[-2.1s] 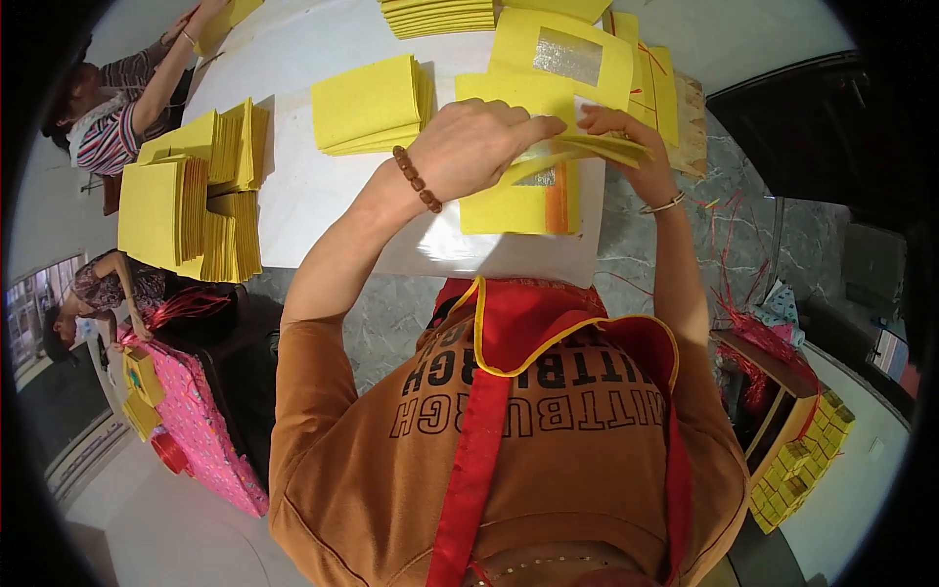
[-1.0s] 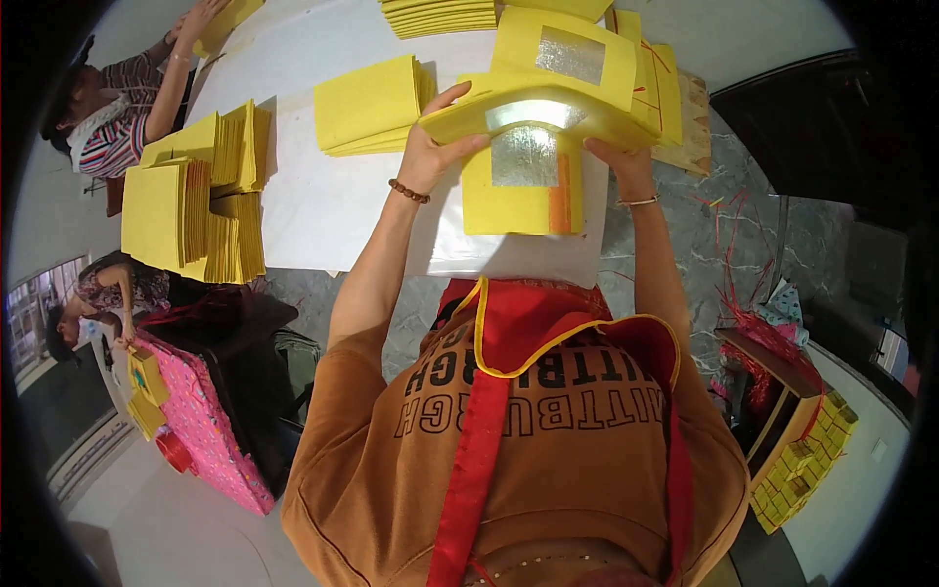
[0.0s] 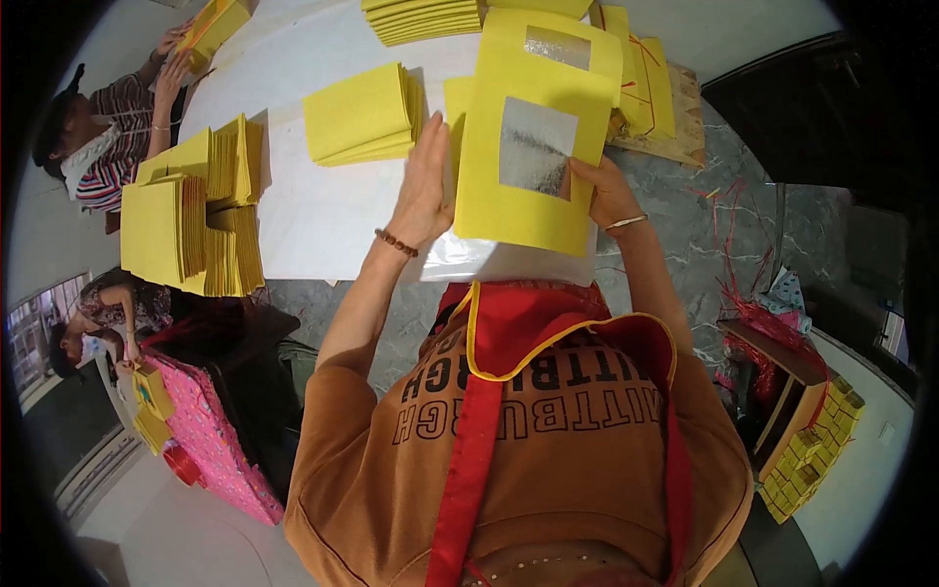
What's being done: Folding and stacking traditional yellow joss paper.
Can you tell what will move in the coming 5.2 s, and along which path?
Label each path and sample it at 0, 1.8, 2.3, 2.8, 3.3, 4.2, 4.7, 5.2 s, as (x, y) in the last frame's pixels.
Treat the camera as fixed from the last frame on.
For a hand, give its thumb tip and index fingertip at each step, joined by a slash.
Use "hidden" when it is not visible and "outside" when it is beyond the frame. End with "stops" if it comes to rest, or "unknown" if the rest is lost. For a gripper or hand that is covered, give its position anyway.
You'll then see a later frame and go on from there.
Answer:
yellow joss paper sheets with silver foil: (536, 147) (521, 176) (526, 178) (533, 176) (396, 87) (375, 112) (371, 120) (368, 116)
stack of folded yellow joss paper: (361, 116) (361, 116) (361, 116) (361, 116) (361, 116) (378, 124) (373, 130) (365, 102)
left hand: (484, 194)/(472, 140) (481, 187)/(458, 141) (495, 210)/(514, 186) (509, 205)/(523, 182) (373, 129)/(388, 90) (343, 129)/(338, 131) (345, 141)/(344, 121) (352, 135)/(349, 114)
right hand: (572, 162)/(562, 158) (558, 197)/(560, 192) (561, 198)/(567, 188) (573, 195)/(579, 179) (443, 100)/(451, 66) (409, 129)/(412, 107) (400, 126)/(435, 83) (397, 110)/(406, 77)

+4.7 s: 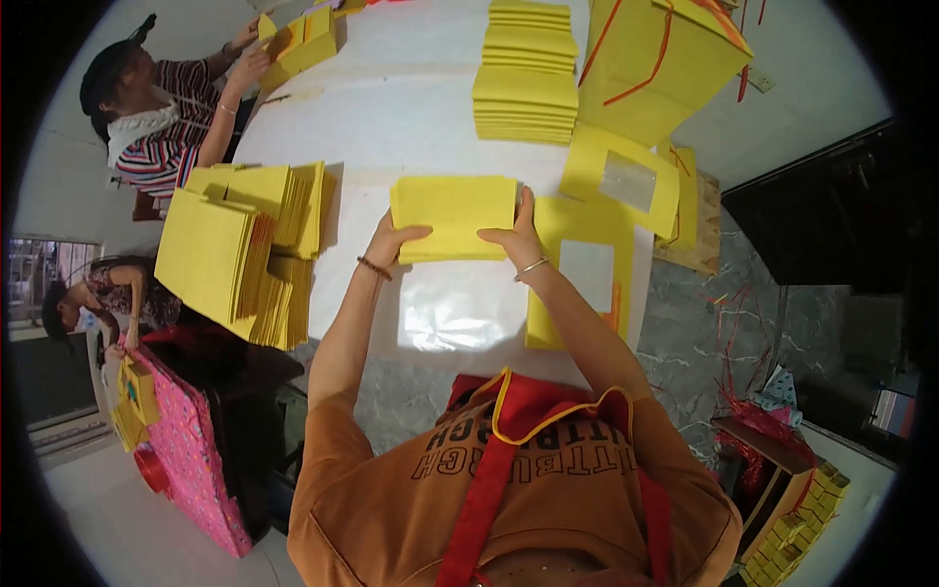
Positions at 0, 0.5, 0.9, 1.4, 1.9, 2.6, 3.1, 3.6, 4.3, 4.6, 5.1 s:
yellow joss paper sheets with silver foil: (455, 210) (448, 202) (469, 168) stops
stack of folded yellow joss paper: (455, 220) (447, 185) (468, 173) stops
left hand: (429, 225)/(427, 202) (429, 217)/(427, 193) (430, 168)/(416, 158) (466, 165)/(465, 140) (490, 216)/(499, 169) (499, 202)/(506, 159) (536, 266)/(518, 244) (552, 292)/(551, 259) (569, 320)/(567, 314) (565, 303)/(559, 304) (563, 306)/(559, 307)
right hand: (483, 224)/(517, 186) (477, 204)/(490, 172) (494, 175)/(517, 172) (491, 179)/(522, 164) (502, 172)/(526, 161) (649, 264)/(650, 252) (624, 287)/(618, 272) (630, 294)/(629, 278) (627, 295)/(612, 298) (622, 303)/(613, 295) (608, 313)/(609, 293)

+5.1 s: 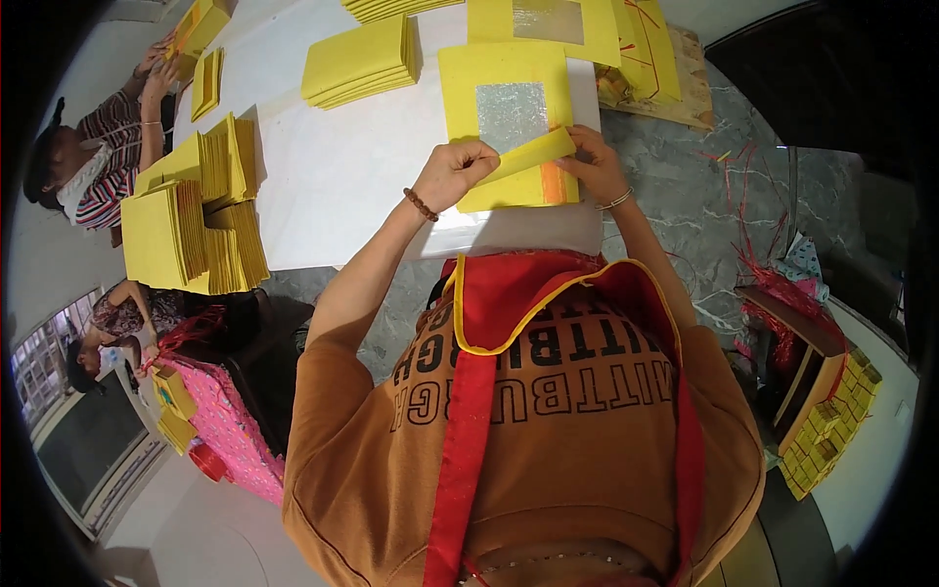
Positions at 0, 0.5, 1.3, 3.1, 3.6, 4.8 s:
yellow joss paper sheets with silver foil: (511, 117) (509, 119) (504, 119) (510, 147) (505, 128) (506, 131)
left hand: (492, 163)/(492, 166) (491, 161)/(492, 167) (510, 156)/(510, 139) (475, 183)/(478, 170) (468, 138)/(462, 141) (523, 179)/(528, 138)
right hand: (559, 163)/(556, 140) (565, 161)/(557, 138) (539, 135)/(543, 112) (565, 182)/(559, 167) (556, 139)/(564, 117) (554, 159)/(550, 134)

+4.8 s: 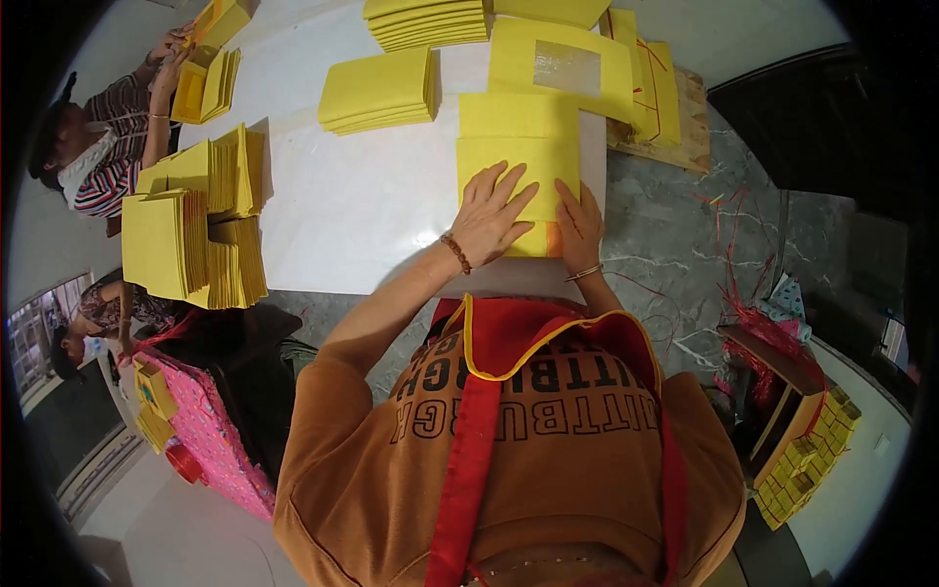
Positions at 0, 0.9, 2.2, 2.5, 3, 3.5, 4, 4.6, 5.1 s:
yellow joss paper sheets with silver foil: (518, 179) (381, 50) (377, 77) stops
yellow joss paper sheets with silver foil: (518, 114) (518, 114) (518, 114) (518, 114) (518, 114) (521, 171) stops
left hand: (528, 226)/(538, 187) (356, 80)/(383, 46) (371, 116)/(385, 69) (420, 143)/(439, 97) (513, 254)/(530, 219) (518, 240)/(514, 230) (513, 220)/(510, 218) (511, 218)/(510, 217) (517, 232)/(529, 215)
right hand: (559, 207)/(558, 182) (603, 189)/(591, 174) (590, 197)/(587, 183) (588, 196)/(586, 182) (572, 198)/(575, 182) (584, 191)/(574, 178) (588, 192)/(572, 186) (586, 223)/(578, 201) (579, 225)/(575, 202)

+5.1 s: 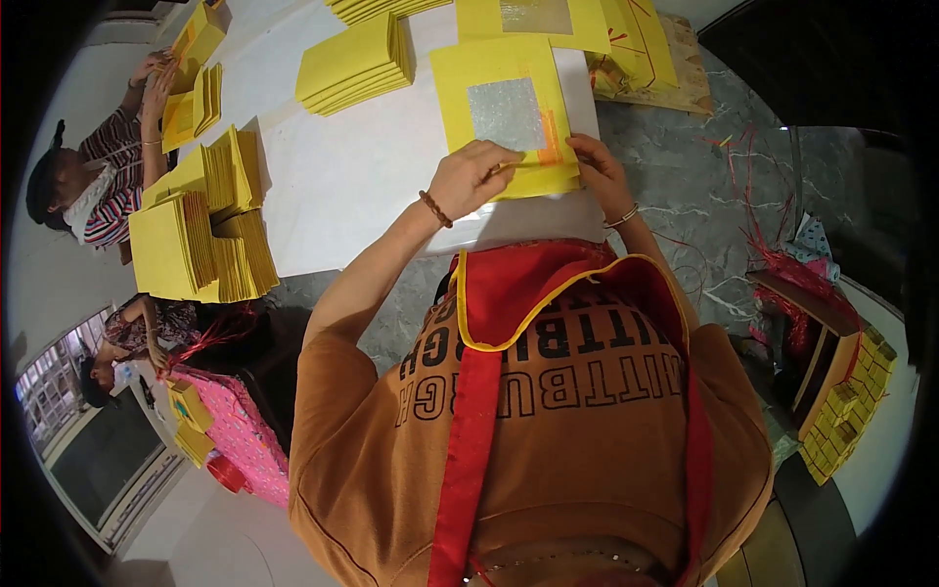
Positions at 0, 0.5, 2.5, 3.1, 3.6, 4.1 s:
yellow joss paper sheets with silver foil: (505, 116) (505, 115) (512, 133) stops
left hand: (510, 176)/(520, 158) (514, 202)/(537, 174) (454, 153)/(470, 134) (466, 158)/(465, 158) (469, 155)/(452, 124) (533, 180)/(535, 130)
right hand: (577, 165)/(569, 142) (582, 163)/(575, 144) (562, 133)/(564, 121) (558, 156)/(555, 141) (554, 145)/(556, 127) (553, 146)/(556, 128)

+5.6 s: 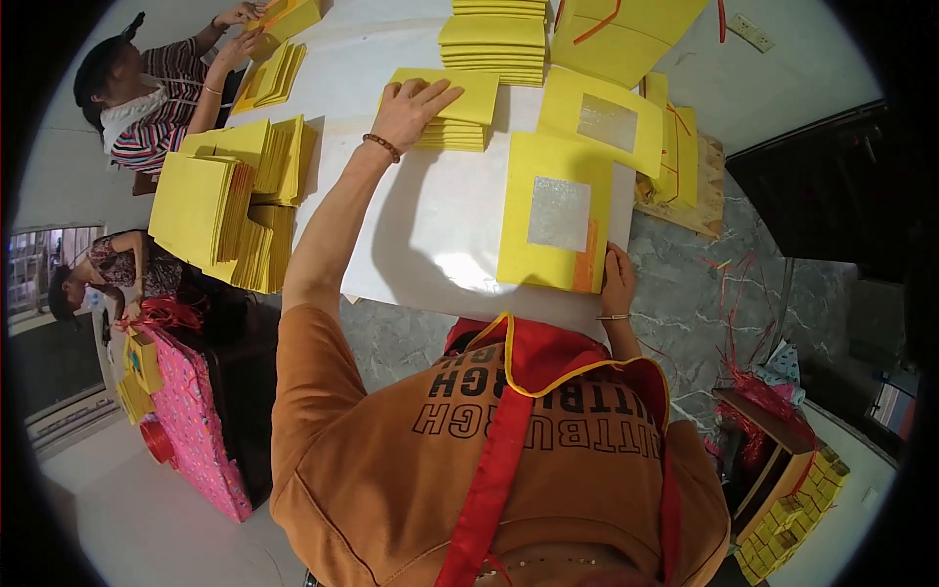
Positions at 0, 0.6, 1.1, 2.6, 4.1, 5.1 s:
left hand: (425, 107)/(458, 85) (428, 138)/(457, 104) (438, 138)/(470, 95) (537, 257)/(538, 257) (514, 213)/(511, 214) (562, 258)/(577, 220)
right hand: (612, 254)/(607, 243) (612, 259)/(607, 249) (612, 256)/(608, 245) (601, 249)/(601, 241) (589, 236)/(605, 212) (586, 244)/(611, 223)

